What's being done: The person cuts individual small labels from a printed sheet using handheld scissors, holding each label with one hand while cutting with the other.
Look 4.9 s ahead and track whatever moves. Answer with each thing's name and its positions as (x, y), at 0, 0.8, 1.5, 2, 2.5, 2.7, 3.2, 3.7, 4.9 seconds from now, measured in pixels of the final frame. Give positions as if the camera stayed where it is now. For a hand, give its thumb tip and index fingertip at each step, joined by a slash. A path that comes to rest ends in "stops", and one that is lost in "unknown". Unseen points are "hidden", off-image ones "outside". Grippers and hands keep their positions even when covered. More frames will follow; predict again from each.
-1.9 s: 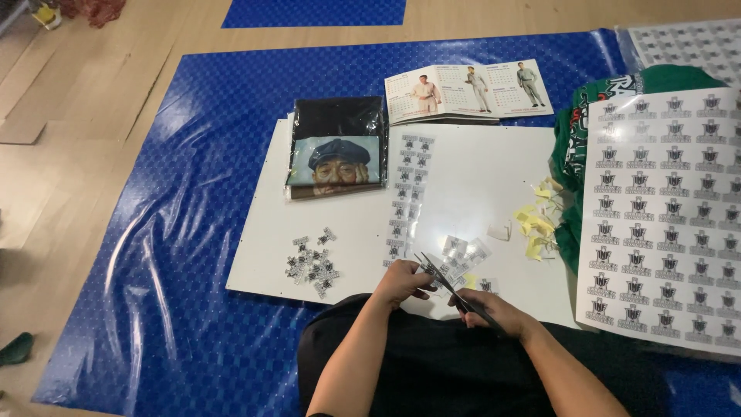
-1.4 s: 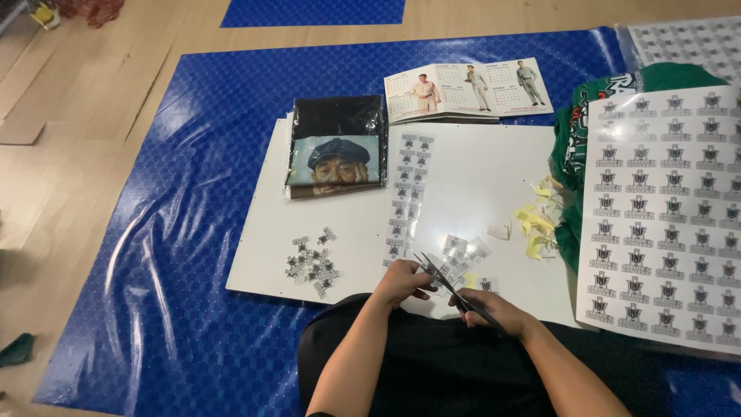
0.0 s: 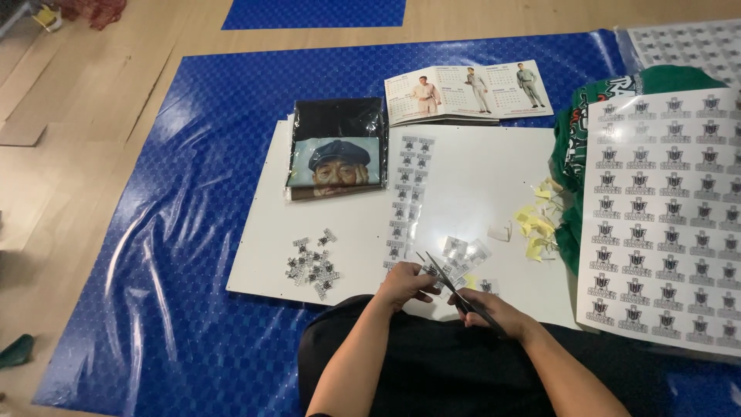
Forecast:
small printed logo label: (435, 280) (439, 278) (437, 278) (437, 278) (440, 277) (442, 276) (444, 278) (446, 276) (455, 281)
left hand: (435, 282)/(432, 281) (434, 273)/(430, 276) (432, 270)/(428, 273) (433, 271)/(428, 273) (434, 272)/(429, 276) (439, 281)/(432, 284) (442, 281)/(434, 287) (444, 283)/(443, 273) (456, 290)/(451, 300)
right hand: (466, 319)/(456, 312) (473, 312)/(456, 309) (469, 315)/(455, 310) (467, 315)/(457, 311) (470, 315)/(455, 306) (472, 312)/(455, 303) (475, 309)/(453, 301) (477, 308)/(453, 298) (473, 312)/(458, 305)

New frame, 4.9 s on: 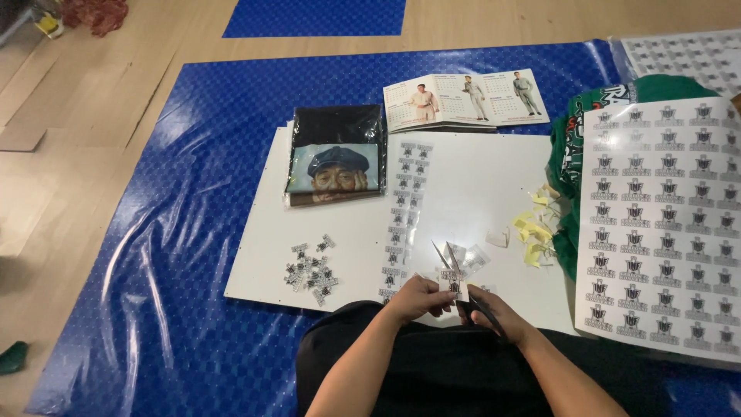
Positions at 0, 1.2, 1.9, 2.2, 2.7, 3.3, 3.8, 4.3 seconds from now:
left hand: (454, 294)/(449, 305) (456, 298)/(450, 307) (441, 287)/(439, 292) (445, 288)/(439, 298) (445, 290)/(434, 300) (443, 290)/(432, 299) (440, 288)/(436, 293) (437, 283)/(434, 288)

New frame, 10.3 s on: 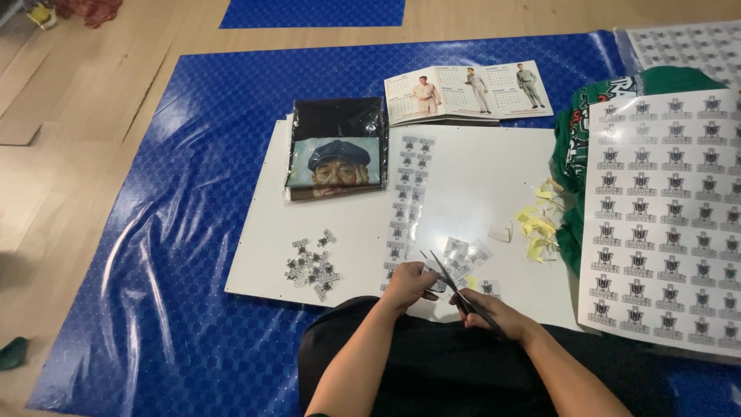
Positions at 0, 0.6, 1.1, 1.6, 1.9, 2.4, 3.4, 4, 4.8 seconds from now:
small printed logo label: (438, 283) (438, 283) (438, 282) (440, 279) (443, 278) (450, 282) (459, 284) stops
left hand: (437, 277)/(435, 284) (436, 278)/(434, 284) (437, 278)/(435, 286) (442, 279)/(441, 285) (442, 278)/(441, 270) (444, 279)/(443, 284) (447, 285)/(448, 290) (453, 288)/(455, 293) (454, 288)/(456, 295)
right hand: (463, 318)/(450, 305) (464, 317)/(451, 308) (464, 318)/(450, 306) (472, 309)/(452, 301) (475, 307)/(453, 300) (476, 310)/(456, 307) (474, 313)/(456, 301) (473, 312)/(463, 310) (469, 312)/(465, 312)

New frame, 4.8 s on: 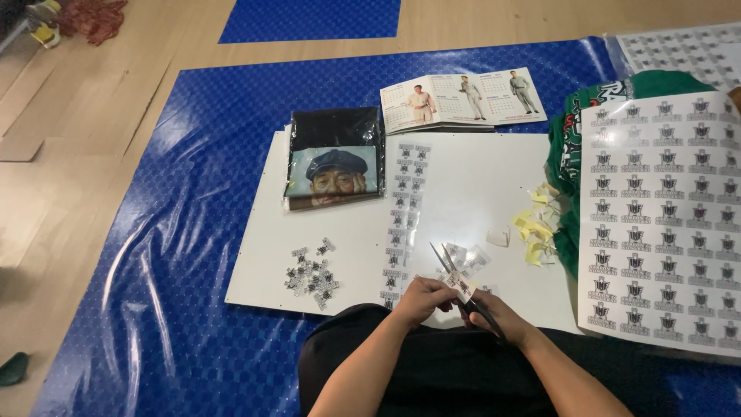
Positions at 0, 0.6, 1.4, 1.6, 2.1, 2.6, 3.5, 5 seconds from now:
black-handled scissors: (463, 291) (465, 287) (464, 287) (464, 287) (463, 287) (464, 287) (462, 288) (436, 282)
small printed logo label: (462, 287) (458, 286) (456, 286) (455, 286) (449, 285) (452, 285) (447, 285) (452, 275)
left hand: (454, 293)/(456, 300) (445, 288)/(446, 289) (442, 287)/(444, 290) (440, 286)/(442, 288) (436, 280)/(437, 283) (437, 283)/(438, 286) (432, 279)/(434, 283) (436, 273)/(441, 277)
right hand: (469, 317)/(465, 317) (467, 315)/(456, 303) (466, 314)/(461, 310) (466, 315)/(460, 308) (466, 314)/(464, 312) (465, 315)/(457, 306) (468, 314)/(464, 313) (479, 285)/(467, 286)

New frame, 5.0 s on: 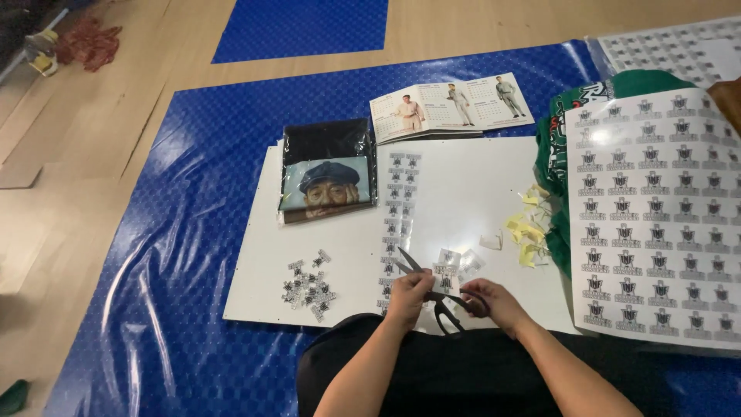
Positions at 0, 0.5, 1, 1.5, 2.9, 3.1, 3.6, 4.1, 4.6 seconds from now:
black-handled scissors: (431, 287) (441, 309) (463, 286) (448, 299) (451, 301) (451, 301) (450, 304) (455, 301) (453, 298)
small printed logo label: (446, 280) (451, 295) (414, 275) (428, 290) (438, 299) (440, 301) (444, 303) (444, 298) (436, 296)
left hand: (430, 279)/(436, 282) (438, 291)/(442, 294) (401, 272)/(404, 274) (416, 284)/(417, 285) (425, 293)/(427, 292) (428, 297)/(432, 295) (430, 297)/(432, 298) (430, 296)/(431, 296) (424, 291)/(425, 290)
right hand: (474, 289)/(461, 290) (467, 319)/(447, 324) (462, 314)/(460, 295) (462, 329)/(440, 312) (467, 330)/(448, 320) (467, 331)/(447, 324) (464, 334)/(445, 319) (462, 329)/(444, 309) (461, 329)/(448, 315)

